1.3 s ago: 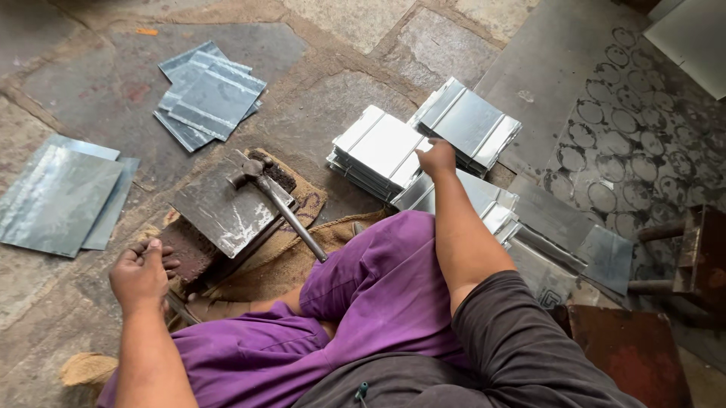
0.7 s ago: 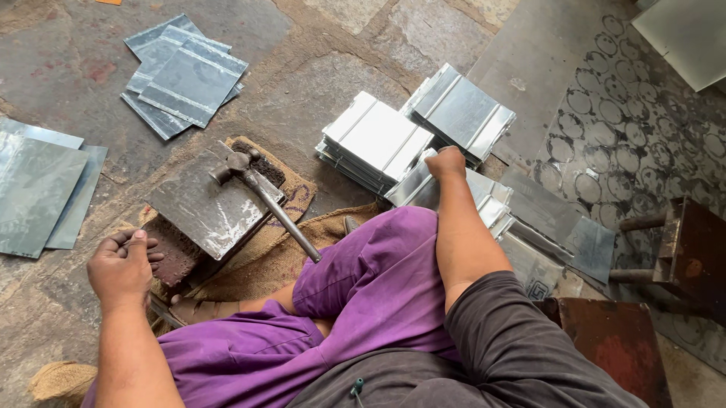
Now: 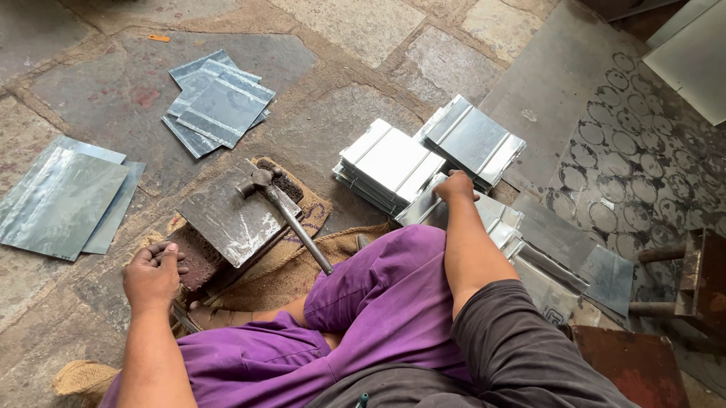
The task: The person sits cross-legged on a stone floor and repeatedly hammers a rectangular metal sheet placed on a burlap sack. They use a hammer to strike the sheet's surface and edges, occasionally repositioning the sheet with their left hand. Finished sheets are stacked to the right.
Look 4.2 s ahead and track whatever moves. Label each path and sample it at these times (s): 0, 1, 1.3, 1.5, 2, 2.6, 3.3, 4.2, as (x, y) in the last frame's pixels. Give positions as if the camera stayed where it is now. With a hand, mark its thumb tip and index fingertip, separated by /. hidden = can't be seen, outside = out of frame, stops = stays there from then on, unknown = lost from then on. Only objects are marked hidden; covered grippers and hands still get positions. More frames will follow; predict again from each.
ribbed rectangular metal sheet: (463, 212) (472, 218) (487, 194) (412, 148) (299, 256) (201, 231) (204, 233) (212, 222)
left hand: (173, 246)/(173, 246) (176, 249)/(174, 248) (198, 233)/(200, 231) (209, 233)/(210, 232) (238, 235)/(249, 228) (138, 245)/(143, 254) (152, 246)/(149, 252) (162, 236)/(115, 242)
right hand: (435, 186)/(453, 171) (441, 164)/(460, 152) (474, 120)/(480, 122) (458, 118)/(462, 119) (351, 152)/(324, 154) (314, 171)/(302, 170) (432, 352)/(395, 391) (321, 172)/(272, 196)

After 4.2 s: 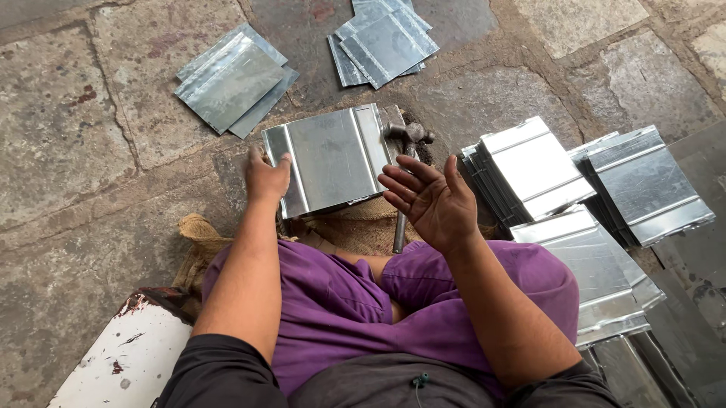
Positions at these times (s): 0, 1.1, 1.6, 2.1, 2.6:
left hand: (288, 152)/(253, 141) (422, 233)/(411, 165) (406, 240)/(419, 176) (300, 150)/(288, 139) (280, 154)/(282, 162)
right hand: (458, 158)/(401, 160) (437, 201)/(397, 170) (384, 217)/(368, 227) (432, 165)/(417, 169) (408, 187)/(425, 174)

